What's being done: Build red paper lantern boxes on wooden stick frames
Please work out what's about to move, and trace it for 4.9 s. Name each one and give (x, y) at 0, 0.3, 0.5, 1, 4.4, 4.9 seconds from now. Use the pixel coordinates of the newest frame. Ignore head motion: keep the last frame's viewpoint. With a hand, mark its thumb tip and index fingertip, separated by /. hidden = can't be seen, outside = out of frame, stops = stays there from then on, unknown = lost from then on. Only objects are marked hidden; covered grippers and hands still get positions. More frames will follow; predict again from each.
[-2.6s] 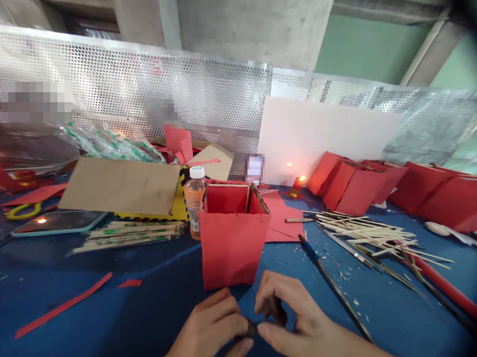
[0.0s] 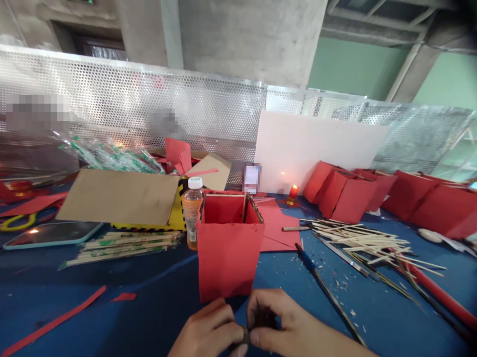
right hand: (253, 344)/(254, 333) (251, 344)/(253, 331) (251, 345)/(255, 333) (250, 337)/(258, 333) (253, 234)/(253, 226) (254, 224)/(255, 217)

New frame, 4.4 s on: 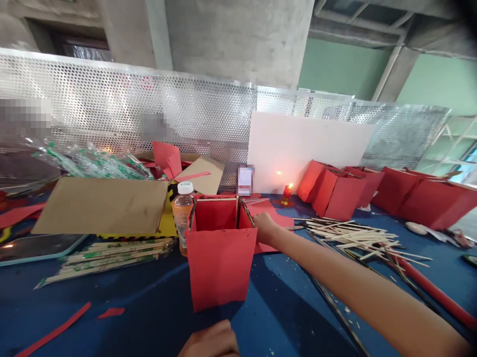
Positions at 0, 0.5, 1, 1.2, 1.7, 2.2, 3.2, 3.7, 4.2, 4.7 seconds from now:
red paper sheet: (267, 218) (266, 219) (273, 168) (291, 165) (382, 269) (337, 292) (339, 321) (345, 331) outside (360, 351)
right hand: (248, 237)/(248, 228) (249, 227)/(250, 220) (283, 174)/(283, 175) (308, 171)/(304, 176) (372, 251)/(364, 244) (355, 261)/(336, 233) (329, 284)/(328, 274) (335, 296)/(332, 275) (337, 299)/(337, 279) (331, 283)/(324, 274)

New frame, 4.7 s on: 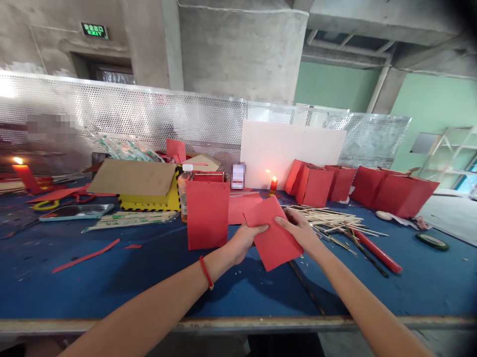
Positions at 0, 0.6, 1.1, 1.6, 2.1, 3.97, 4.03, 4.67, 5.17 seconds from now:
red paper sheet: (272, 232) (264, 226) (265, 226) (265, 227) (265, 228) (259, 226) (255, 225) (260, 226) (267, 240)
left hand: (268, 219)/(268, 218) (261, 212)/(262, 210) (261, 213)/(261, 212) (263, 213)/(263, 211) (263, 214)/(264, 213) (251, 210)/(251, 210) (249, 209)/(248, 209) (256, 211)/(258, 211) (255, 207)/(257, 206)
right hand: (274, 218)/(275, 219) (267, 218)/(267, 213) (268, 221)/(269, 214) stops

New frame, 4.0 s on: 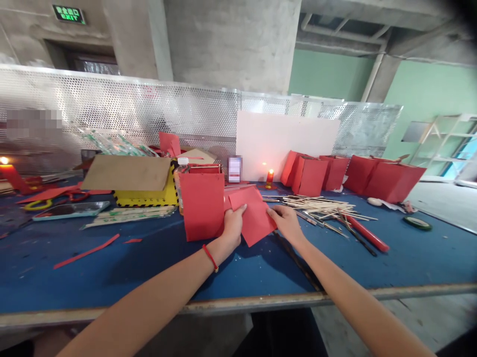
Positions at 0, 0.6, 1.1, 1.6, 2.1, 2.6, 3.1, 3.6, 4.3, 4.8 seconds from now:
red paper sheet: (253, 215) (257, 216) (264, 229) (261, 229) (261, 228) (261, 228) (261, 228) (260, 223) (268, 226) (265, 226)
left hand: (246, 200)/(245, 201) (253, 201)/(255, 202) (252, 197)/(254, 196) (251, 196)/(252, 196) (255, 201)/(255, 200) unknown
right hand: (266, 205)/(267, 205) (269, 201)/(268, 201) (271, 201)/(267, 203) (273, 202)/(269, 205) (270, 205)/(269, 207) (271, 202)/(270, 205) (271, 203)/(269, 205) (273, 201)/(272, 203) (282, 196)/(280, 200) (276, 199)/(276, 203)

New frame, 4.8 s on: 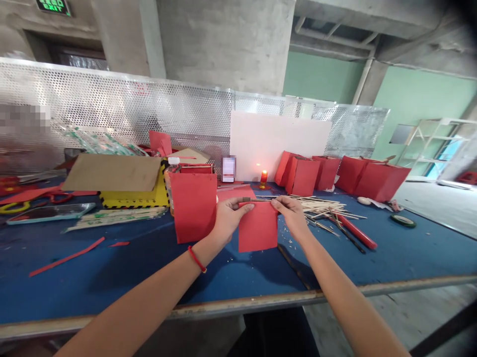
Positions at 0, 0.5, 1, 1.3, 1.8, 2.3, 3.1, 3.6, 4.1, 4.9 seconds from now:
red paper sheet: (258, 226) (258, 227) (259, 240) (262, 236) (273, 231) (225, 144) (190, 168) (201, 172) (196, 169) (200, 170)
right hand: (269, 199)/(269, 203) (267, 200)/(266, 203) (258, 209)/(261, 213) (265, 204)/(265, 206) (274, 196)/(276, 202) (240, 124)/(243, 127) (207, 160)/(205, 172) unknown

